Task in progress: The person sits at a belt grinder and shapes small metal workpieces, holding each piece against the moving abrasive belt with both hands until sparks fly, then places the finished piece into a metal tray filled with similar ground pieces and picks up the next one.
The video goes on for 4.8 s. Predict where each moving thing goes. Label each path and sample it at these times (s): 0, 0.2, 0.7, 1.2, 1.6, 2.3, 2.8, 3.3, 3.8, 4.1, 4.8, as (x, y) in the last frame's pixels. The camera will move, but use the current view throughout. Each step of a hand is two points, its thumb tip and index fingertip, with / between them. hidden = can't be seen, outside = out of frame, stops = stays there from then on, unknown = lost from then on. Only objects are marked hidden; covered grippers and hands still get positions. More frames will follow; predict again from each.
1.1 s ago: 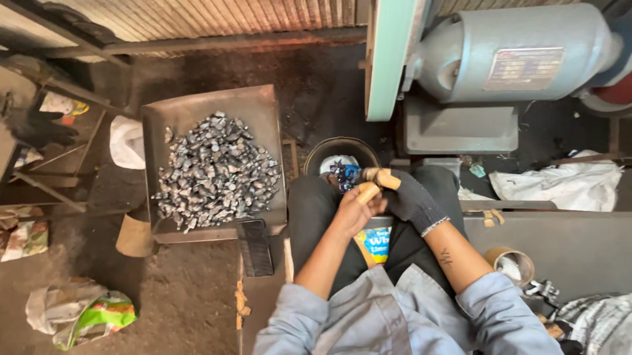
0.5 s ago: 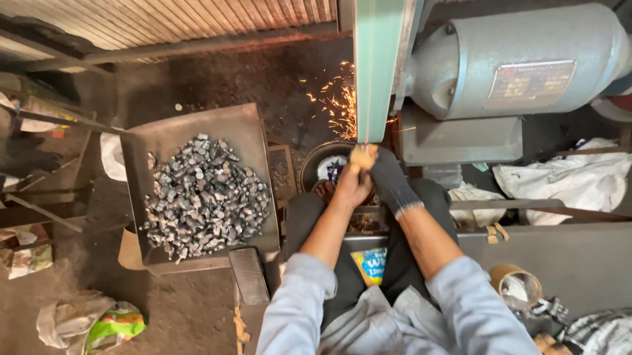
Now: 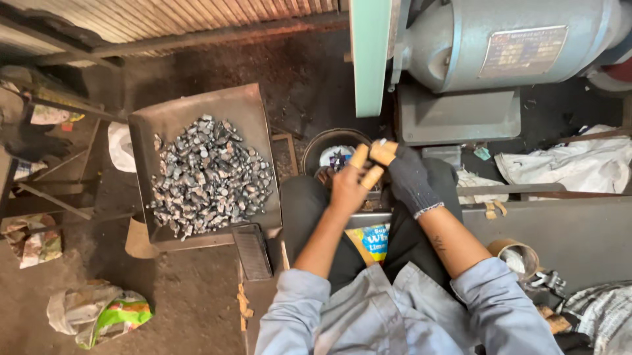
small metal workpiece: (380, 143) (361, 133) (365, 147) (367, 126) (369, 130) (333, 127) hidden hidden hidden hidden hidden
small metal workpiece: hidden hidden hidden hidden hidden hidden hidden (371, 170) (369, 126) (369, 157) (354, 124)
left hand: (376, 169)/(361, 146) (362, 141)/(354, 124) (362, 162)/(360, 156) (375, 141)/(377, 142) (368, 146)/(370, 137) (336, 131)/(324, 114) (233, 122)/(231, 117) (377, 180)/(383, 180) (361, 130)/(365, 131) (366, 170)/(366, 169) (344, 130)/(345, 119)
right hand: (373, 152)/(371, 148) (366, 143)/(355, 137) (362, 157)/(367, 144) (365, 130)/(367, 133) (370, 132)/(369, 129) (350, 147)/(345, 130) (337, 201)/(338, 181) (375, 172)/(366, 171) (355, 131)/(357, 133) (369, 172)/(375, 140) (348, 138)/(342, 129)

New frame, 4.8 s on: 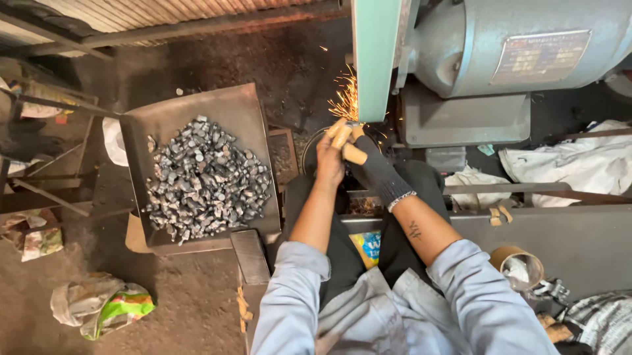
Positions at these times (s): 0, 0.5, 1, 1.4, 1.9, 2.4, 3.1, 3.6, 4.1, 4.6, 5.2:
small metal workpiece: (354, 124) (372, 122) (378, 130) (361, 124) hidden hidden hidden hidden hidden hidden hidden
small metal workpiece: hidden hidden hidden hidden hidden hidden (375, 174) (377, 168) (369, 129) (362, 127) (354, 123)
left hand: (343, 131)/(344, 118) (385, 142)/(386, 141) (373, 144)/(370, 137) (354, 126)/(351, 118) (294, 137)/(286, 124) (237, 120)/(236, 109) (375, 188)/(381, 181) (375, 190)/(382, 181) (370, 132)/(379, 130) (371, 173)/(369, 168) (344, 126)/(345, 116)
right hand: (347, 140)/(341, 130) (367, 133)/(365, 135) (366, 138)/(375, 132) (364, 133)/(356, 128) (349, 168)/(357, 146) (335, 206)/(338, 183) (383, 178)/(374, 176) (378, 180)/(370, 173) (360, 138)/(362, 137) (372, 171)/(374, 152) (349, 140)/(344, 127)

